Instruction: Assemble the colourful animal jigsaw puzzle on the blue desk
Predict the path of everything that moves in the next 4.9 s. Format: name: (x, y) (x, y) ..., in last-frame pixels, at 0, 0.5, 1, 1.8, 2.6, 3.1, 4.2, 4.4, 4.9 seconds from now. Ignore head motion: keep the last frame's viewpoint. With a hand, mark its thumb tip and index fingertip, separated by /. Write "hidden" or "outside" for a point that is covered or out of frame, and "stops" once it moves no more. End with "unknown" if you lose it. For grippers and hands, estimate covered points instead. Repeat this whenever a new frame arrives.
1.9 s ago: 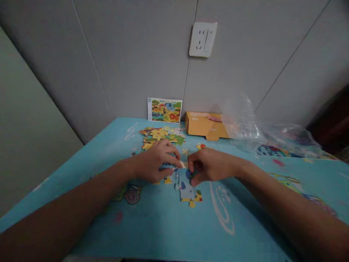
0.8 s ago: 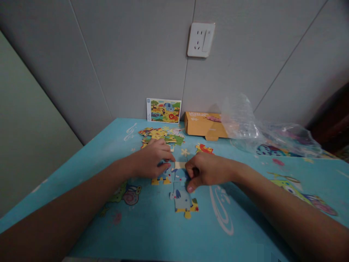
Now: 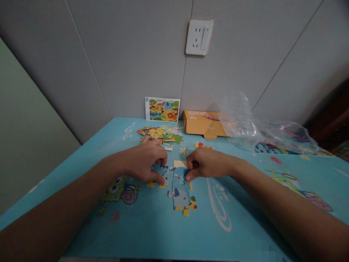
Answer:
blue and yellow puzzle piece: (159, 178) (158, 187) (161, 195) stops
left hand: (165, 186)/(162, 168) (168, 190)/(163, 173) (168, 183)/(163, 179) (169, 181)/(163, 180) (167, 180)/(163, 181) (167, 180)/(163, 181) (167, 177)/(158, 180) (167, 177)/(158, 180) (164, 180)/(163, 182)
right hand: (187, 182)/(195, 175) (187, 218)/(183, 184) (189, 214)/(188, 182) (184, 216)/(182, 183) (186, 193)/(171, 197) (191, 193)/(167, 199) (197, 191)/(185, 201) (197, 190)/(187, 200) (183, 219)/(176, 176)

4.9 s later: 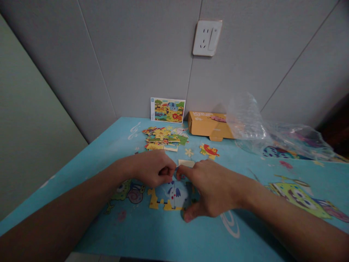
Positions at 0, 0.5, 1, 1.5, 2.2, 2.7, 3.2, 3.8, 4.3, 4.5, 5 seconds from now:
blue elephant puzzle piece with red flower: (182, 199) (182, 198) (182, 199) (182, 199) (181, 199) (180, 199) (183, 198) (183, 198) (183, 198) (183, 198) (182, 206)
elephant ear puzzle piece with cream edge: (184, 167) (185, 168) (185, 168) (184, 168) (184, 167) (184, 165) (186, 169) (186, 169) (184, 167) (182, 166) (171, 157)
left hand: (168, 181)/(167, 183) (166, 176)/(164, 179) (170, 184)/(164, 180) (170, 186)/(165, 180) (169, 185)/(167, 182) (171, 186)/(171, 182) (170, 147)/(165, 147) (173, 197)/(187, 153) (172, 161)/(175, 152) (175, 164)/(175, 159) (169, 150)/(168, 149)
right hand: (186, 222)/(179, 177) (184, 222)/(182, 181) (184, 220)/(181, 181) (183, 221)/(181, 181) (181, 219)/(181, 181) (181, 221)/(176, 183) (186, 168)/(190, 159) (183, 173)/(189, 158) (185, 181)/(188, 160) (180, 171)/(185, 158) (167, 218)/(169, 181)

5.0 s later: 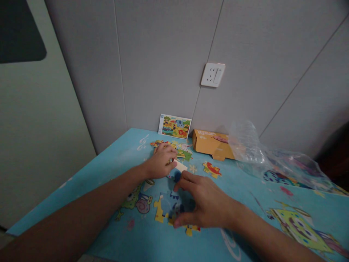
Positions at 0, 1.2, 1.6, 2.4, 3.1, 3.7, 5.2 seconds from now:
blue elephant puzzle piece with red flower: (185, 222) (207, 215) stops
blue and yellow puzzle piece: (165, 209) (189, 210) stops
elephant ear puzzle piece with cream edge: (176, 172) (188, 175) (190, 185) (190, 184) (190, 188) stops
left hand: (176, 164)/(175, 164) (185, 169)/(181, 171) (183, 196)/(176, 191) (182, 201)/(177, 191) (183, 201)/(179, 193) (183, 201)/(188, 196) (187, 201)/(189, 200)
right hand: (175, 230)/(175, 194) (189, 175)/(198, 179) (193, 185)/(200, 186) (192, 182)/(197, 183) (190, 186)/(191, 174) (192, 193)/(198, 188) (197, 195)/(204, 185)

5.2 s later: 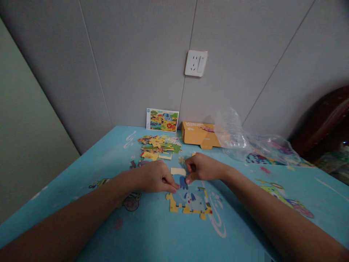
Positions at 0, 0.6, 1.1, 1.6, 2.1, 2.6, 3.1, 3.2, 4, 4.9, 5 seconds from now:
elephant ear puzzle piece with cream edge: (179, 179) (180, 179) (179, 179) (178, 179) (171, 180) stops
green tree puzzle piece with cream edge: (166, 155) (166, 155) (166, 155) (166, 155) (166, 155) (166, 155) (166, 155) (166, 155) (166, 155) (172, 160) (173, 160)
left hand: (176, 192)/(179, 191) (179, 190)/(182, 190) (177, 188)/(178, 190) (174, 186)/(172, 190) (171, 181)/(169, 185) (170, 190)/(168, 193) (170, 189)/(167, 192) (171, 188)/(166, 192) (161, 158)/(159, 154) (167, 165)/(164, 159) (168, 166)/(165, 159)
right hand: (187, 184)/(193, 175) (186, 184)/(193, 175) (185, 184)/(192, 176) (185, 184)/(192, 175) (185, 184)/(192, 176) (185, 184)/(193, 175) (185, 184)/(192, 176) (185, 184)/(193, 176) (183, 183)/(190, 176) (178, 180)/(188, 178) (177, 175)/(188, 177)

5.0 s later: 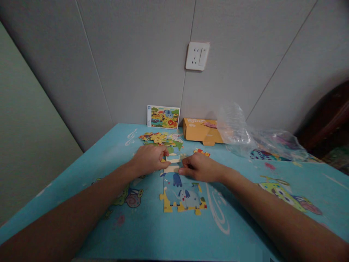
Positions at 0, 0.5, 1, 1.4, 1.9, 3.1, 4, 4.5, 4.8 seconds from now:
green tree puzzle piece with cream edge: (173, 157) (174, 152) (170, 157) (167, 155) (166, 153) (170, 155) (176, 157) (189, 158) (190, 176)
left hand: (169, 163)/(166, 156) (171, 158)/(168, 158) (166, 172)/(167, 157) (162, 158)/(162, 151) (167, 160)/(161, 149) (167, 159)/(163, 155) (167, 158)/(166, 159) (169, 160)/(168, 162) (174, 171)/(171, 168)
right hand: (178, 172)/(189, 174) (179, 153)/(177, 157) (177, 164)/(174, 150) (176, 165)/(173, 159) (180, 160)/(175, 156) (183, 155)/(177, 149) (181, 164)/(177, 152) (185, 156)/(188, 153) (183, 166)/(190, 170)

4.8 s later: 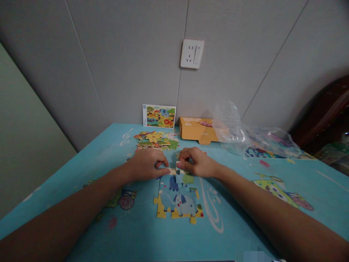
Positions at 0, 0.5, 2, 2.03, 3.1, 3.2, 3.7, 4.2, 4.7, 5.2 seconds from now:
green tree puzzle piece with cream edge: (185, 176) (187, 181) stops
left hand: (169, 171)/(167, 168) (170, 190)/(173, 175) (170, 190)/(172, 174) (170, 190)/(172, 174) (175, 189)/(181, 188) (174, 189)/(180, 188) (173, 183)/(167, 188) (168, 170)/(157, 175) (170, 184)/(171, 177) (172, 185)/(172, 176)
right hand: (178, 166)/(185, 169) (179, 170)/(189, 173) (177, 176)/(177, 168) (177, 176)/(177, 170) (182, 177)/(190, 178) (183, 181)/(190, 181) (185, 181)/(191, 181) (184, 193)/(181, 167) (181, 191)/(183, 170) (176, 191)/(174, 170)

